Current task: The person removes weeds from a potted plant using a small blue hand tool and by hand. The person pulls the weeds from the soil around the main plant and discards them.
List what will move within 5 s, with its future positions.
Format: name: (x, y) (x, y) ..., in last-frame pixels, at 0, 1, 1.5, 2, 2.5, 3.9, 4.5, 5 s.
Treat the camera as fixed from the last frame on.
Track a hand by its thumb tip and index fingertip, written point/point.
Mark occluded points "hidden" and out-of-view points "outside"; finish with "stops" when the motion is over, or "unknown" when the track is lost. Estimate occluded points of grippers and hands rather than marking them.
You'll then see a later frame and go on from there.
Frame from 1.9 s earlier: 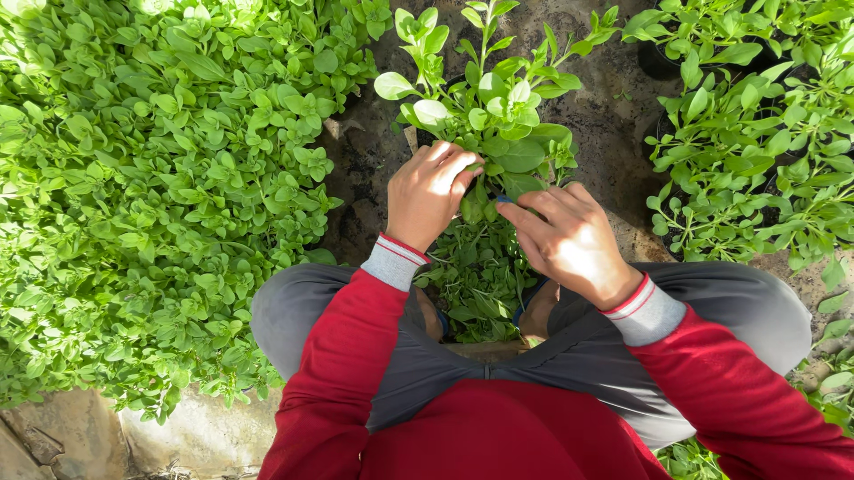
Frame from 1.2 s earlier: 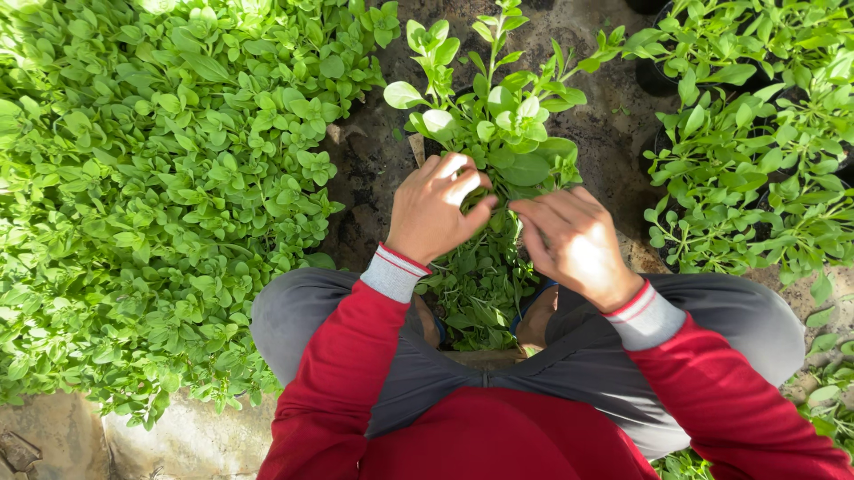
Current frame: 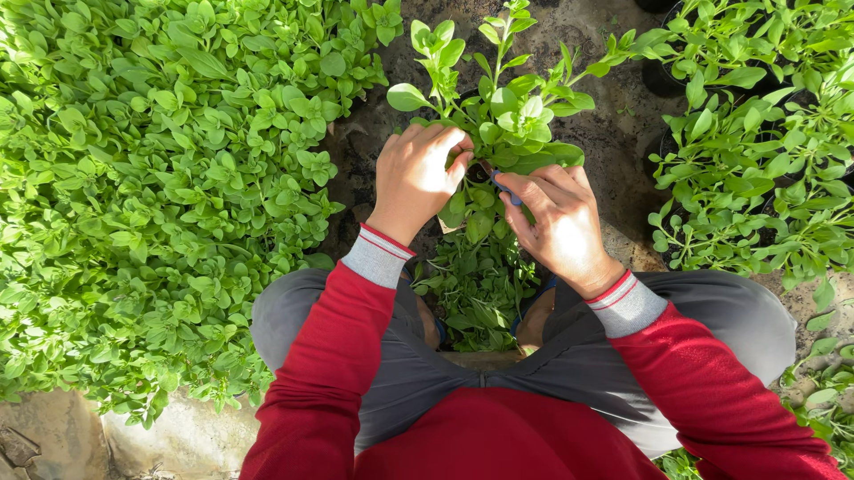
small blue hand tool: (508, 191) (507, 184) (578, 179) (584, 180) (533, 209) (544, 196) (536, 194) (535, 195)
broad green weed leaf: hidden hidden hidden (525, 253) (496, 278) stops
left hand: (466, 156)/(462, 150) (460, 174)/(456, 166) (476, 170)/(470, 153) (507, 216)/(498, 207) (486, 196)/(484, 191) (493, 171)/(500, 163) (496, 173)/(499, 161) (494, 169)/(490, 163)
right hand: (504, 198)/(501, 177) (514, 191)/(500, 171) (587, 189)/(578, 170) (592, 190)/(587, 173) (535, 218)/(530, 199) (544, 206)/(540, 186) (536, 206)/(532, 185) (533, 204)/(530, 184)

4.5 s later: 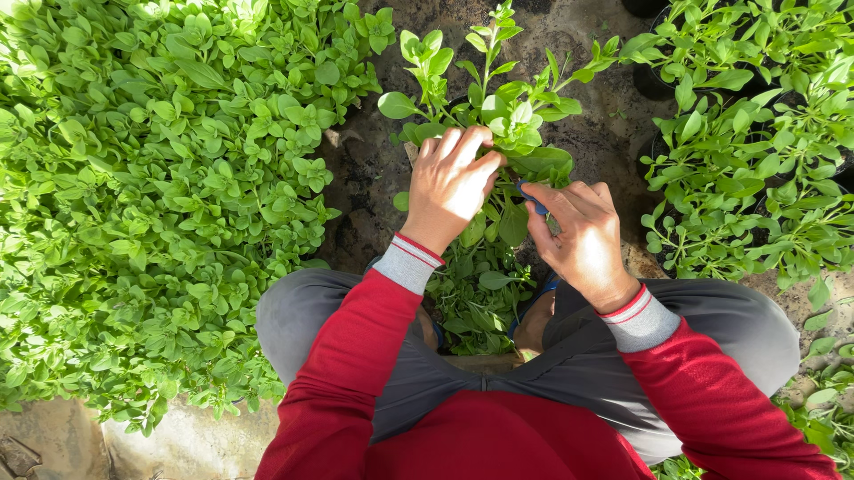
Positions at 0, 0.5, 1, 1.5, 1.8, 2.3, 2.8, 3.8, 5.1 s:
small blue hand tool: (530, 197) (528, 198) (540, 197) (530, 197) (525, 196) (571, 186) (564, 199) (646, 167) (621, 120)
leafy potted plant: (491, 143) (491, 143) (491, 143) (491, 143) (491, 143) (491, 143) (491, 143) (491, 143) (494, 160)
left hand: (490, 177)/(493, 165) (488, 173)/(484, 167) (485, 179)/(500, 166) (484, 173)/(486, 167) (483, 172)/(481, 171) (533, 260)/(511, 266) (545, 278)/(532, 267) (469, 201)/(452, 183) (404, 135)/(383, 102)
right hand: (530, 209)/(525, 188) (527, 207)/(524, 187) (540, 207)/(537, 188) (529, 207)/(524, 188) (524, 207)/(518, 187) (573, 189)/(571, 173) (558, 206)/(565, 187) (633, 172)/(642, 155) (604, 135)/(623, 113)

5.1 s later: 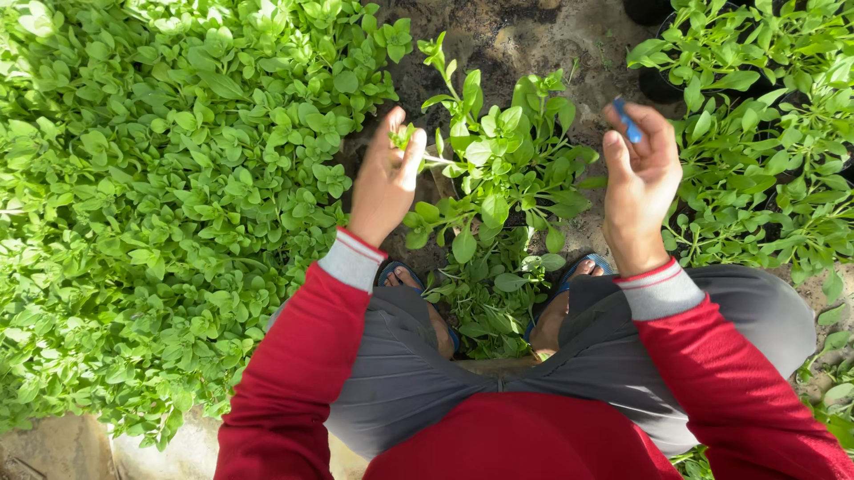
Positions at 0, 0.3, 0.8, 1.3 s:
small blue hand tool: (626, 121) (593, 170) (549, 210) (548, 207)
left hand: (420, 136)/(399, 108) (480, 197)/(473, 185) (504, 184)/(519, 171) (507, 180)/(515, 164)
right hand: (610, 136)/(628, 115) (588, 170)/(592, 163) (541, 217)/(546, 199) (541, 215)/(544, 195)

